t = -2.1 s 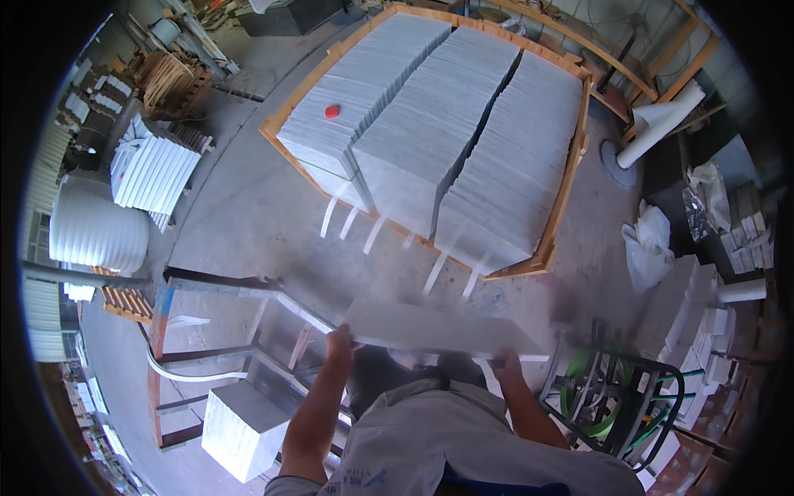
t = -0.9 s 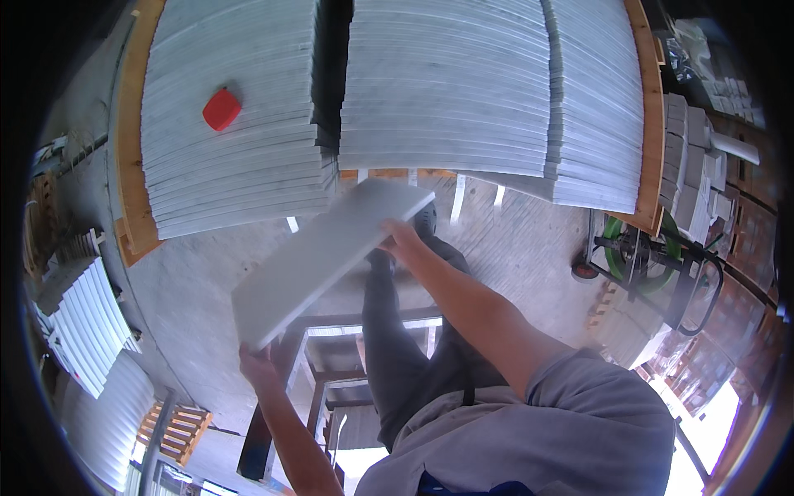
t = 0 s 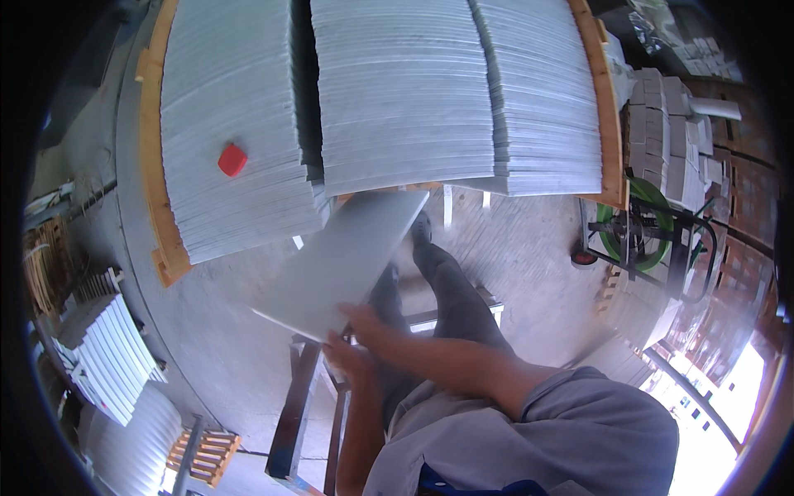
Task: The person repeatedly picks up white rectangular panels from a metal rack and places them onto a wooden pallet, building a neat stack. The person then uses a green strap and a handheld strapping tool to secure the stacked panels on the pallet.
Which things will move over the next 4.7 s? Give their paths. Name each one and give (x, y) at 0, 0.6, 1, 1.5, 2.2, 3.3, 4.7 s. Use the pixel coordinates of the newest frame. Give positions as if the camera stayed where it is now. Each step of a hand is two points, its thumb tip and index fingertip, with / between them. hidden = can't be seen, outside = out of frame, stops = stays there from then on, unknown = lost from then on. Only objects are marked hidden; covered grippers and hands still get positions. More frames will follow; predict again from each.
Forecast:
white rectangular marble panel: (347, 263) (398, 255) (413, 246) (413, 247) (403, 241) (403, 198) (403, 198)
left hand: (330, 334)/(335, 328) (313, 301)/(325, 296) (351, 271)/(354, 269) (345, 272)/(350, 272) (336, 263)/(343, 263) (330, 302)/(333, 303) (310, 321)/(314, 323)
right hand: (336, 311)/(336, 310) (438, 283)/(441, 282) (458, 258)/(460, 267) (459, 253)/(461, 261) (452, 247)/(455, 252) (506, 269)/(499, 278) (480, 293)/(475, 295)

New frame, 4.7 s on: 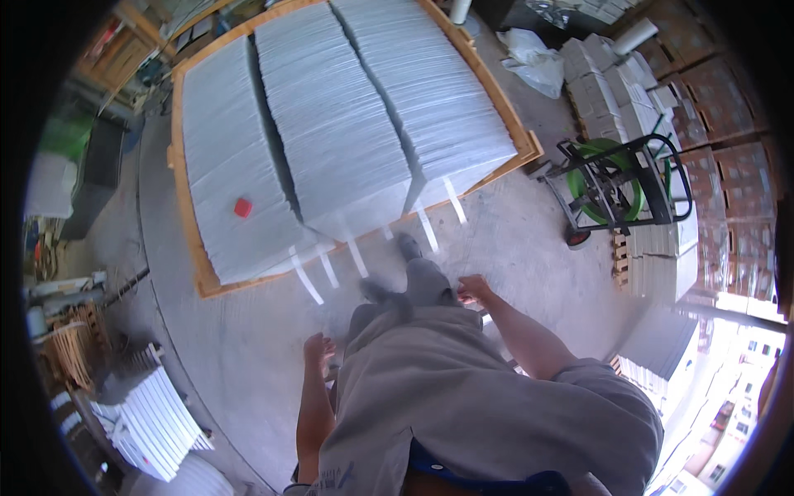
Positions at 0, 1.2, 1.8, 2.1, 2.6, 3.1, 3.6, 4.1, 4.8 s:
left hand: (321, 334)/(325, 337) (339, 354)/(344, 353) (441, 359)/(444, 358) (454, 352)/(456, 349) (518, 347)/(520, 343) (532, 334)/(530, 329) (558, 317)/(555, 312) (584, 329)/(580, 325) (615, 335)/(611, 329)
right hand: (457, 279)/(456, 284) (453, 246)/(455, 250) (441, 165)/(434, 144) (443, 168)/(434, 144) (445, 170)/(428, 140) (442, 168)/(423, 138) (437, 168)/(421, 143) (513, 281)/(507, 273) (543, 319)/(543, 311)

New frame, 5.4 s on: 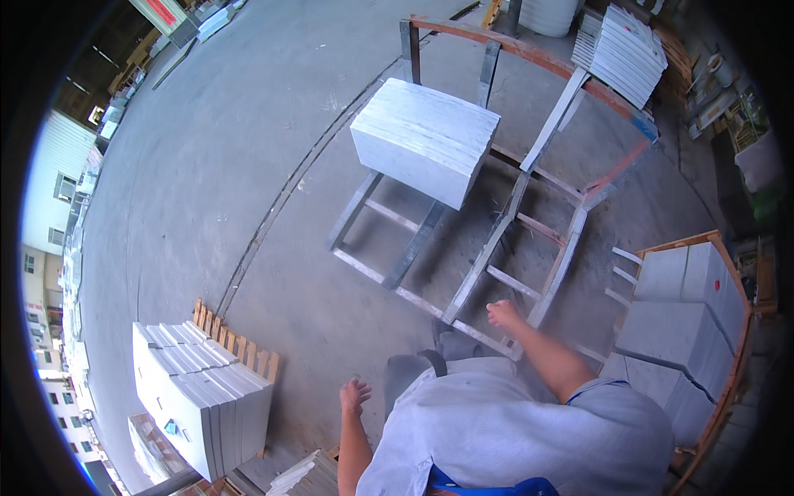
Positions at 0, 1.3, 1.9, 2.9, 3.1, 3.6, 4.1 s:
white rectangular marble panel: (412, 170) (412, 170) (407, 169) (405, 183) (400, 196) (388, 248) (373, 316)
left hand: (356, 381)/(359, 381) (352, 139)/(350, 147) (359, 132)/(352, 138) (350, 141)/(340, 149) (338, 159)/(336, 166) (320, 202)/(323, 207) (332, 227)/(333, 231)
right hand: (489, 306)/(490, 311) (468, 183)/(486, 193) (460, 174)/(482, 189) (456, 190)/(463, 204) (442, 208)/(443, 213) (424, 266)/(426, 270) (386, 364)/(392, 367)

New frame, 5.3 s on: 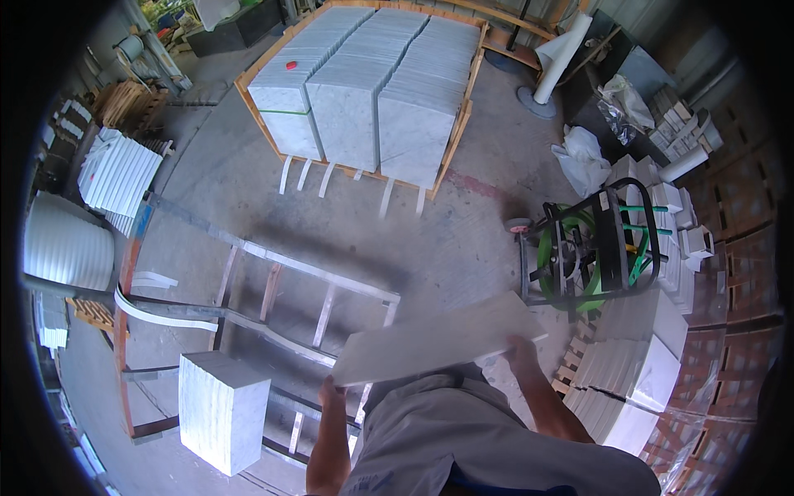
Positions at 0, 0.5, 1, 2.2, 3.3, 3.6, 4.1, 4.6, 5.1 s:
white rectangular marble panel: (434, 340) (423, 282) (399, 221) (298, 181) (324, 174) (330, 171) (328, 161) (328, 157) (340, 105)
left hand: (327, 375)/(330, 373) (319, 315)/(321, 318) (299, 248)/(302, 254) (229, 193)/(232, 199) (297, 165)/(301, 169) (302, 159)/(304, 159) (303, 134)/(307, 138) (303, 134)/(307, 140) (311, 92)/(322, 108)
right hand: (511, 335)/(508, 331) (500, 272)/(497, 270) (472, 208)/(468, 212) (357, 170)/(359, 174) (350, 177)/(352, 187) (362, 174)/(362, 186) (361, 167)/(361, 178) (362, 161)/(359, 171) (384, 162)/(381, 176)

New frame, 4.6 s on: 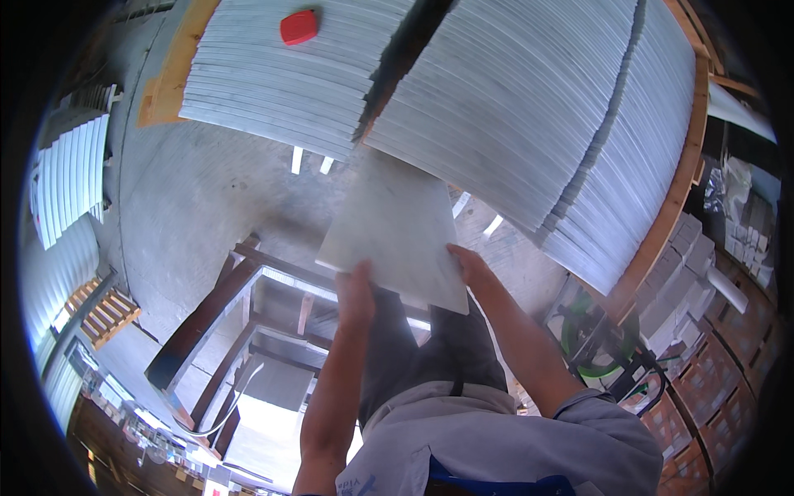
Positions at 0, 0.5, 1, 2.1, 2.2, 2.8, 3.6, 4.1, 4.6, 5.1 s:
white rectangular marble panel: (397, 229) (446, 182) (435, 179) stops
left hand: (365, 260)/(369, 252) (376, 145)/(393, 149) (347, 251)/(343, 251) (301, 285)/(304, 281) (300, 284)/(304, 280) (298, 285)/(302, 288) (300, 280)/(304, 282) (305, 280)/(306, 279) (347, 287)/(348, 288) (398, 304)/(394, 300)
right hand: (452, 241)/(441, 247) (488, 282)/(476, 288) (493, 299)/(483, 302) (498, 314)/(489, 315) (497, 316)/(490, 317) (493, 313)/(486, 311) (484, 315)/(477, 315) (486, 331)/(478, 329) (515, 335)/(507, 332) (532, 343)/(524, 341)

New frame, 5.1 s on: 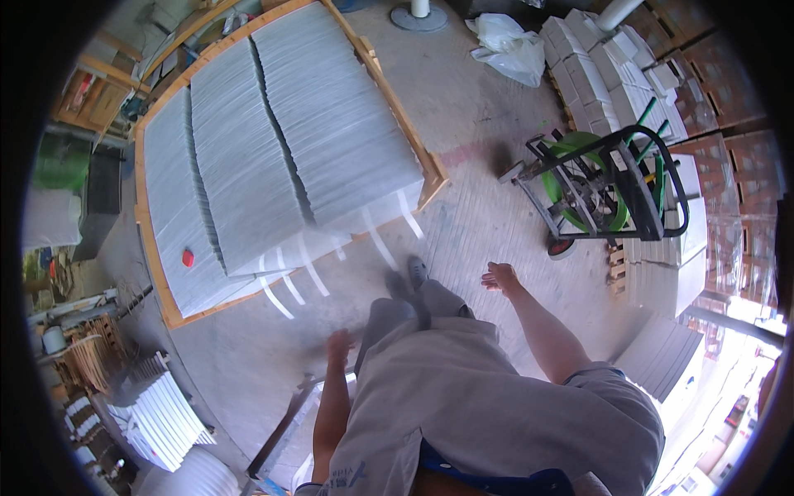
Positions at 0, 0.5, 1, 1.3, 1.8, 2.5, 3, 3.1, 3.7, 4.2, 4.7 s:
black strapping cart with green coil: (598, 188) (598, 188) (598, 188) (598, 188) (598, 188) (597, 177) (606, 174) (606, 169) (602, 163) (605, 165) (596, 177)
green plastic strap: hidden hidden hidden hidden hidden (545, 121) (545, 121) (545, 121) (545, 121) (523, 135) (533, 115)
left hand: (346, 330)/(349, 331) (343, 313)/(346, 316) (370, 287)/(371, 289) (396, 269)/(397, 272) (473, 216)/(470, 222) (477, 162)/(474, 162) (487, 141)/(481, 143) (496, 139)/(492, 141) (527, 138)/(532, 136) (506, 151)/(498, 150) (519, 144)/(514, 149)
right hand: (489, 265)/(487, 270) (490, 305)/(487, 310) (510, 308)/(506, 311) (540, 281)/(535, 286) (594, 223)/(586, 223) (659, 143)/(659, 144) (656, 149)/(657, 151) (657, 148)/(657, 149) (667, 153)/(665, 159) (669, 157)/(666, 164) (663, 152)/(659, 158)

